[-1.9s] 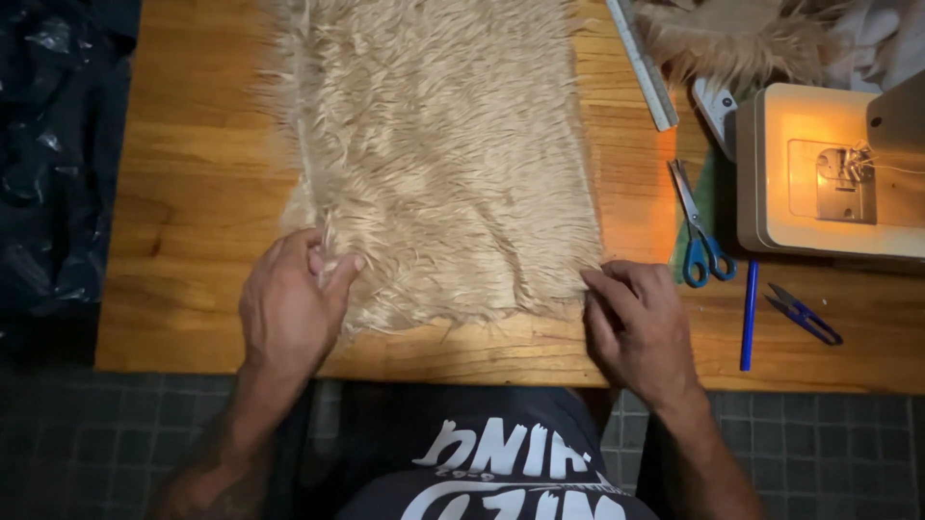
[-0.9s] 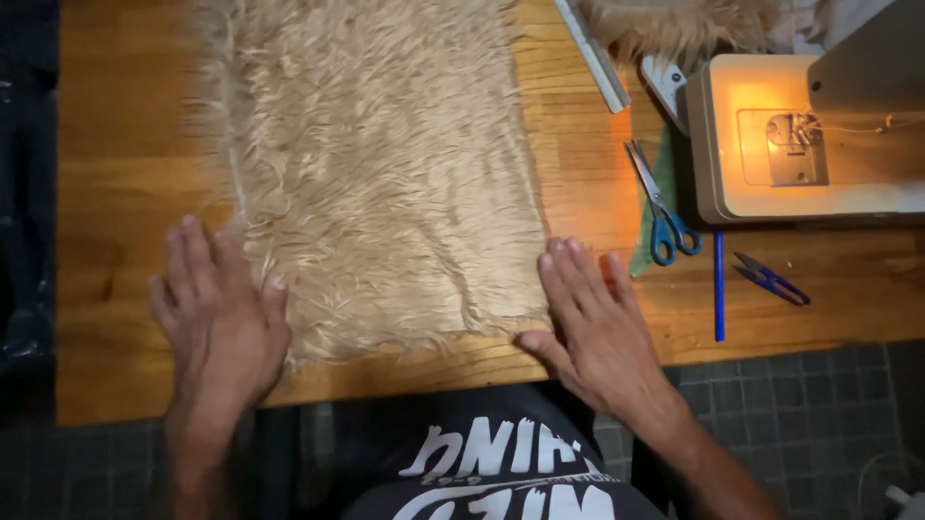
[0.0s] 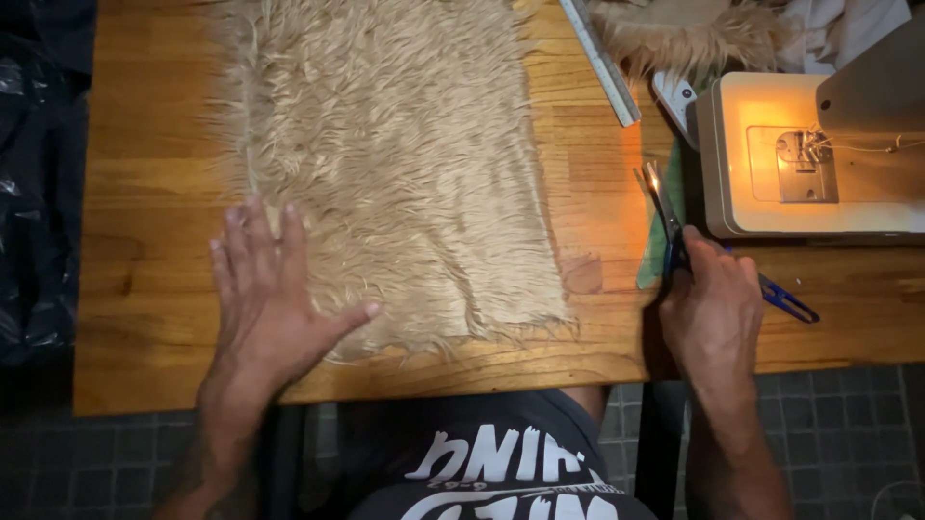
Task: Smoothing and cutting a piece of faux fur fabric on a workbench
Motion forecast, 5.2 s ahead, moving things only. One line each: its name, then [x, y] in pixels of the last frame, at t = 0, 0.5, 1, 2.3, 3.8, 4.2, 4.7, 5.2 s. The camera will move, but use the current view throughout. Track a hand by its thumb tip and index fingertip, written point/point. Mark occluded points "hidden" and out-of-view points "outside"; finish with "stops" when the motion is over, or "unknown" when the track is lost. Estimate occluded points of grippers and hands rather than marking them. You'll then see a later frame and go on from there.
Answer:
large beige faux fur panel: [393, 173] [393, 173] [396, 171] [366, 160] [387, 169] [383, 170] [370, 162] [370, 162]
blue-handled scissors: [672, 231] [689, 232] [618, 339] [603, 323] [640, 322] [642, 287] [615, 282] [615, 282]
long silver ruler: [600, 61] [600, 61] [600, 61] [600, 61] [600, 61] [600, 61] [578, 19] [458, 183]
small beige faux fur scrap: [687, 32] [687, 32] [687, 32] [687, 32] [687, 32] [687, 32] [687, 32] [584, 132]
white plastic cutter: [675, 101] [675, 101] [675, 101] [675, 101] [675, 101] [675, 101] [675, 101] [692, 111]
left hand: [377, 300]/[286, 201] [322, 269]/[278, 241] [552, 313]/[554, 280] [380, 242]/[370, 234] [330, 269]/[265, 248] [301, 265]/[233, 236] [522, 296]/[507, 196] [531, 373]/[517, 316]
right hand: [692, 280]/[688, 233] [684, 274]/[699, 234] [617, 387]/[608, 335] [593, 380]/[592, 317] [628, 369]/[635, 316] [650, 331]/[641, 312] [602, 68]/[624, 65] [521, 308]/[529, 290]

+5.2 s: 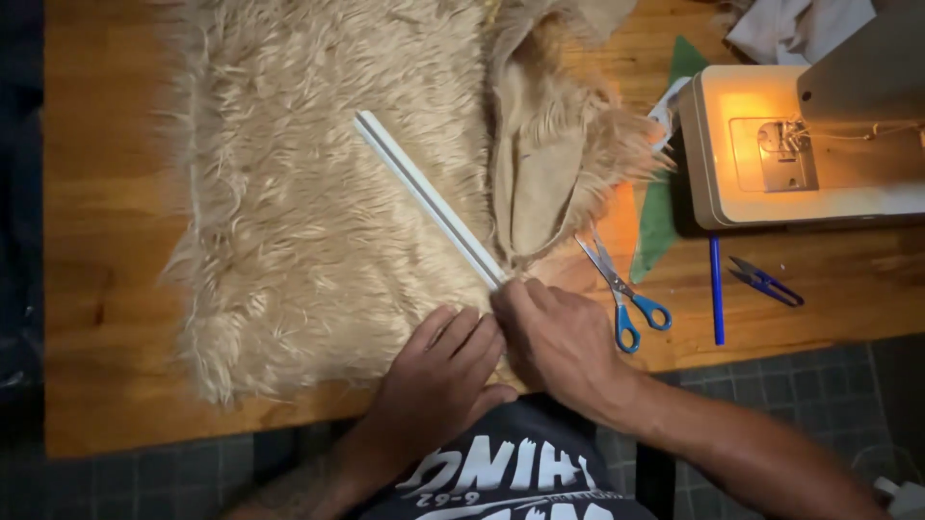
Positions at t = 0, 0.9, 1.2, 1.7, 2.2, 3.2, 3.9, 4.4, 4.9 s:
long silver ruler: [431, 199] outside [481, 0] [405, 197] [423, 3] [391, 230] outside outside outside
small beige faux fur scrap: [556, 144] [609, 24] outside [535, 125] [554, 48] [572, 34] stops
white plastic cutter: [665, 113] hidden hidden [650, 89] [646, 132] stops
left hand: [521, 392]/[502, 334] [508, 410]/[499, 345] [507, 410]/[497, 348] [501, 383]/[487, 352] [493, 390]/[480, 357] [494, 380]/[483, 353] [490, 383]/[482, 350] [361, 347]/[365, 356] [230, 273]/[209, 268]
right hand: [506, 323]/[512, 304] outside [515, 45]/[510, 36] [494, 312]/[478, 258] [460, 53]/[466, 49] [504, 344]/[479, 293] outside outside [354, 253]/[350, 225]

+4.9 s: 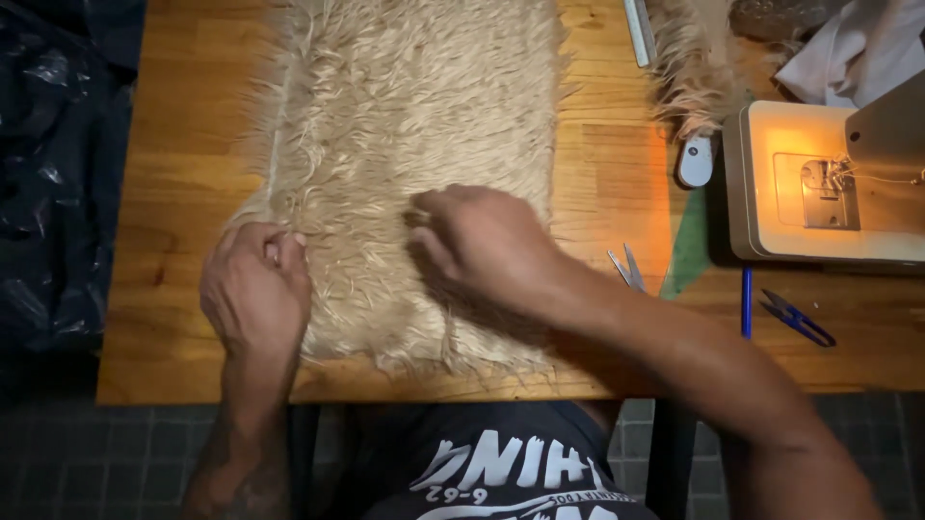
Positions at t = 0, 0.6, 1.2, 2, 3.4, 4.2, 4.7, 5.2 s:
large beige faux fur panel: [412, 181] [407, 171] [401, 177] [405, 186] [399, 182] [379, 169] [419, 149] [410, 140]
left hand: [296, 239]/[278, 232] [289, 248]/[250, 220] [281, 260]/[274, 251] [287, 278]/[258, 273] [246, 257]/[226, 257] [185, 159]/[183, 158] [249, 58]/outside [338, 150]/[281, 82]
right hand: [419, 230]/[416, 207] [389, 295]/[383, 246] [429, 443]/[374, 376] [485, 302]/[486, 246] [477, 324]/[479, 267] [463, 317]/[461, 244] [474, 271]/[468, 227] [540, 203]/[557, 132]

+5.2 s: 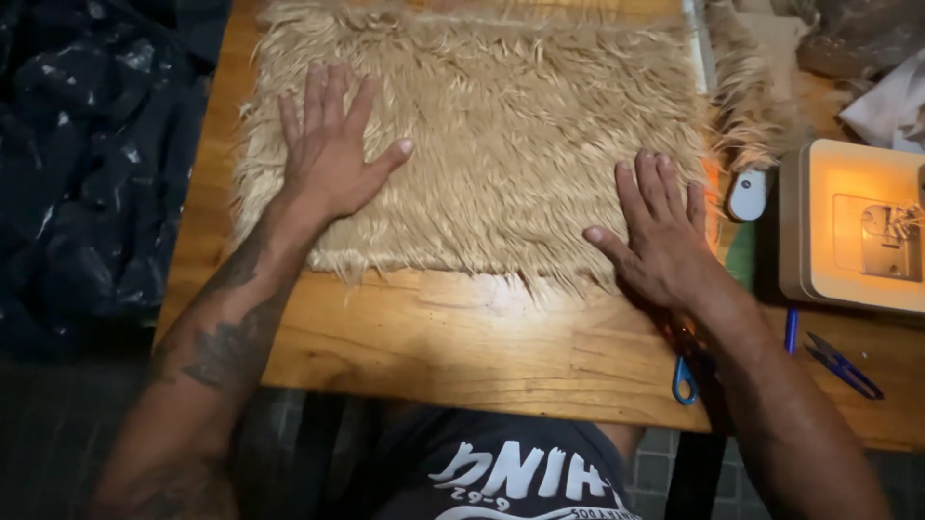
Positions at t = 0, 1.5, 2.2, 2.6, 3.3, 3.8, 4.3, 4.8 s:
left hand: [407, 142]/[367, 71] [477, 263]/[466, 268] stops
right hand: [591, 229]/[621, 162] [483, 276]/[480, 261] stops

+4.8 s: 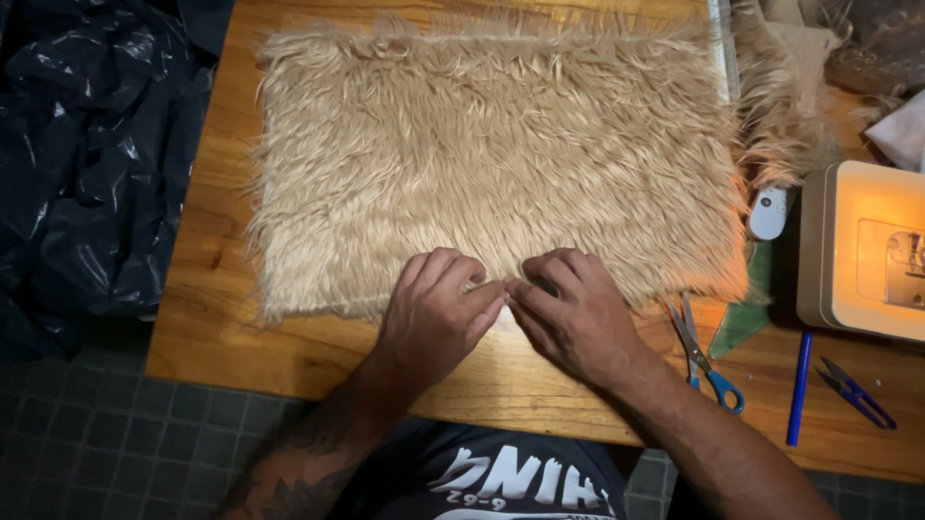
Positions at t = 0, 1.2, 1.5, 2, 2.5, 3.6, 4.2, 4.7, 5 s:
left hand: [504, 291]/[497, 293] [502, 289]/[496, 293] [504, 290]/[498, 293] [503, 292]/[496, 293] [501, 292]/[495, 295] [303, 58]/[301, 54] [500, 330]/[517, 258] [411, 292]/[383, 219] [344, 289]/[290, 230]
right hand: [511, 298]/[508, 286] [512, 299]/[508, 286] [512, 299]/[509, 287] [512, 299]/[508, 285] [512, 299]/[506, 284] [673, 56]/[666, 47] [524, 367]/[528, 274] [595, 339]/[629, 258] [655, 331]/[689, 284]

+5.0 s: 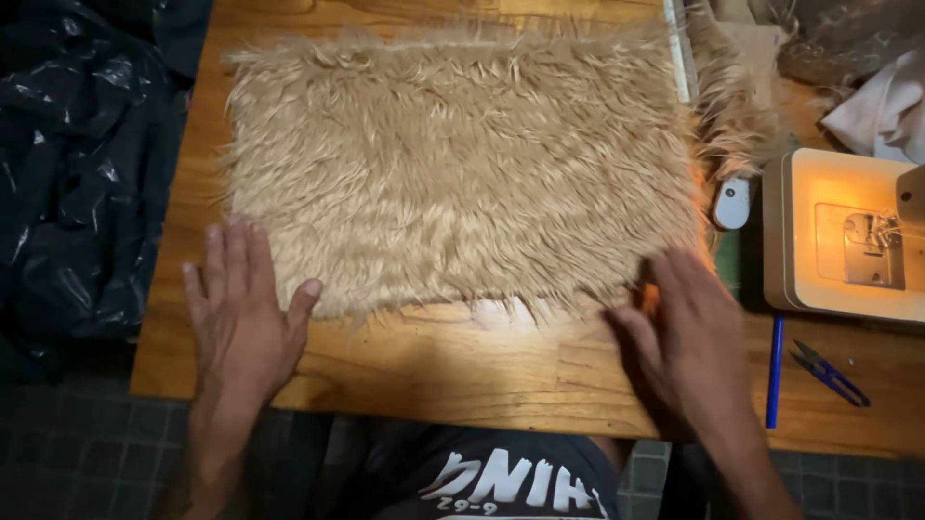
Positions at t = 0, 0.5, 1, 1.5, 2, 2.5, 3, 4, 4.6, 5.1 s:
blue-handled scissors: [675, 341] [682, 348] [675, 349] [675, 361] [671, 392] [530, 399] [496, 335] [495, 326] [493, 315] [493, 308]
left hand: [315, 281]/[261, 226] [439, 320]/[483, 303] [480, 301]/[493, 284] [472, 275]/[488, 287] [469, 273]/[485, 292] [465, 278]/[478, 297] [470, 281]/[518, 298] [471, 284]/[526, 291] [476, 285]/[529, 288] [478, 283]/[528, 312]
right hand: [624, 310]/[655, 263] [685, 375]/[691, 351] [676, 404]/[681, 358] [676, 420]/[687, 351] [682, 442]/[687, 395] [550, 464]/[521, 427] [503, 374]/[493, 363] [502, 366]/[493, 341] [499, 355]/[487, 340] [497, 341]/[486, 332]

